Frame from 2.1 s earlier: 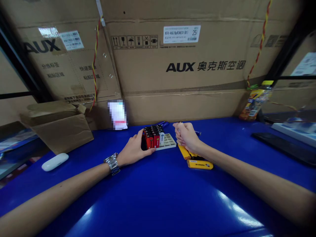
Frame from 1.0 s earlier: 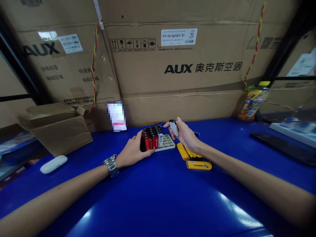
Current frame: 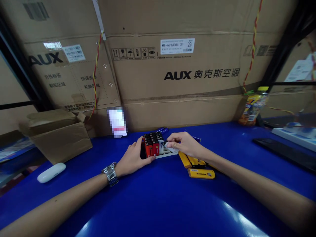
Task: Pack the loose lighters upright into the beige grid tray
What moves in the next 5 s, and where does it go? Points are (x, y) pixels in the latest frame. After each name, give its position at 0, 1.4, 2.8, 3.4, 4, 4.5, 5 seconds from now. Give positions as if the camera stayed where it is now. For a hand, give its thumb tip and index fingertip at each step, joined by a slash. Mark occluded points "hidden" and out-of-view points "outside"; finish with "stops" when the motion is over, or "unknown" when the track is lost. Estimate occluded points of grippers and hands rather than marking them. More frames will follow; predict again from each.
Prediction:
white lighter: (167, 146) (162, 150) stops
blue lighter: hidden hidden (181, 137) (180, 131) (175, 132) (172, 138) (167, 138)
right hand: (165, 145)/(167, 147) (175, 132)/(174, 137) (174, 129)/(181, 137) (171, 132)/(178, 138) (177, 123)/(170, 132) (169, 134)/(168, 135) (167, 141)/(169, 140)

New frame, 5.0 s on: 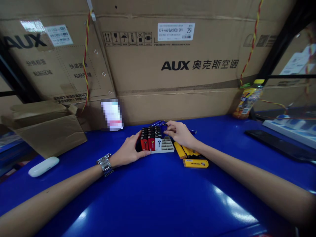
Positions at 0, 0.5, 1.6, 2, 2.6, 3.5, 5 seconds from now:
blue lighter: hidden hidden (179, 121) (181, 121) (179, 122) (172, 126) hidden
right hand: (164, 133)/(166, 132) (175, 118)/(180, 130) (180, 111)/(176, 121) (171, 120)/(181, 128) (169, 122)/(177, 128) (170, 119)/(168, 126) unknown

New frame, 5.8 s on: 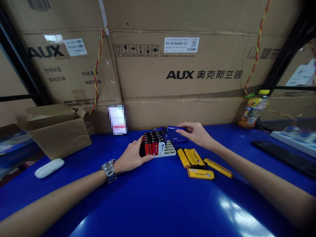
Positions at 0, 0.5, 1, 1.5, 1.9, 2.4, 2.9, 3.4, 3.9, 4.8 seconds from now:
blue lighter: (176, 128) (181, 127) (183, 134) (183, 135) (184, 135) (177, 136) (169, 138) (166, 140) stops
blue lighter: (180, 140) (180, 140) (180, 140) (180, 140) (180, 140) (180, 140) (180, 140) (180, 140) (178, 133) (183, 132)
right hand: (178, 131)/(175, 129) (180, 122)/(183, 125) (182, 123)/(181, 136) (183, 125)/(184, 139) (184, 127)/(184, 139) (175, 126)/(174, 135) (169, 138)/(166, 140) (175, 133)/(176, 136) (176, 135)/(176, 132) (179, 127)/(180, 133)

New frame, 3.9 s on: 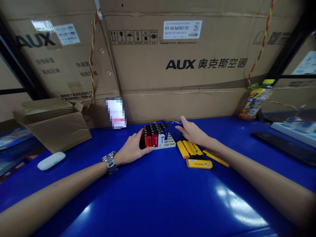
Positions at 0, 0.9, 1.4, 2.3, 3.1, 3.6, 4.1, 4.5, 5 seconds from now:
blue lighter: (178, 124) (183, 122) (185, 128) (180, 128) (169, 133) (166, 135) stops
blue lighter: (159, 122) (159, 122) (159, 122) (159, 122) (159, 122) (159, 122) (167, 121) (174, 120) (181, 119)
right hand: (176, 127)/(176, 125) (179, 118)/(180, 125) (185, 118)/(185, 131) (179, 117)/(179, 130) (168, 133)/(168, 132) (169, 121)/(167, 123) unknown

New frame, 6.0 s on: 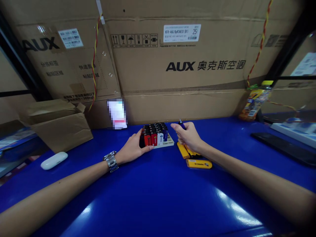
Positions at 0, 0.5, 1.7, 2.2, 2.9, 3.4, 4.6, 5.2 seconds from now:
blue lighter: (182, 126) (183, 125) (166, 138) (164, 139) stops
yellow lighter: (183, 150) (183, 150) (183, 150) (183, 149) (177, 128) (175, 128) (181, 128) (180, 129)
right hand: (171, 124)/(182, 132) (174, 121)/(180, 132) (167, 137)/(177, 142) (179, 148)/(186, 145) (175, 130)/(177, 128) (172, 124)/(173, 123) (173, 129)/(183, 137) (174, 131)/(184, 136)

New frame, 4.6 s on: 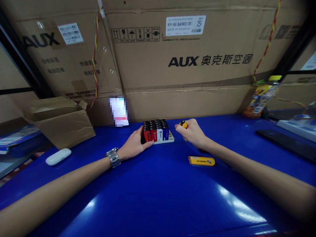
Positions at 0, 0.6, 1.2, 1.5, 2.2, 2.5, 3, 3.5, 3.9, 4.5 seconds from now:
yellow lighter: (184, 125) (183, 125) (177, 127) (175, 127) (171, 126) stops
yellow lighter: (201, 161) (201, 161) (201, 161) (201, 161) (201, 161) (194, 154) (182, 127) (183, 121) (183, 123) (188, 125)
right hand: (175, 126)/(185, 134) (176, 128)/(187, 133) (174, 123)/(173, 125) (173, 124)/(175, 123) (187, 153)/(188, 147) (193, 158)/(192, 153) (179, 130)/(177, 128) (179, 121)/(178, 121) (178, 117)/(181, 126) (187, 114)/(189, 126)

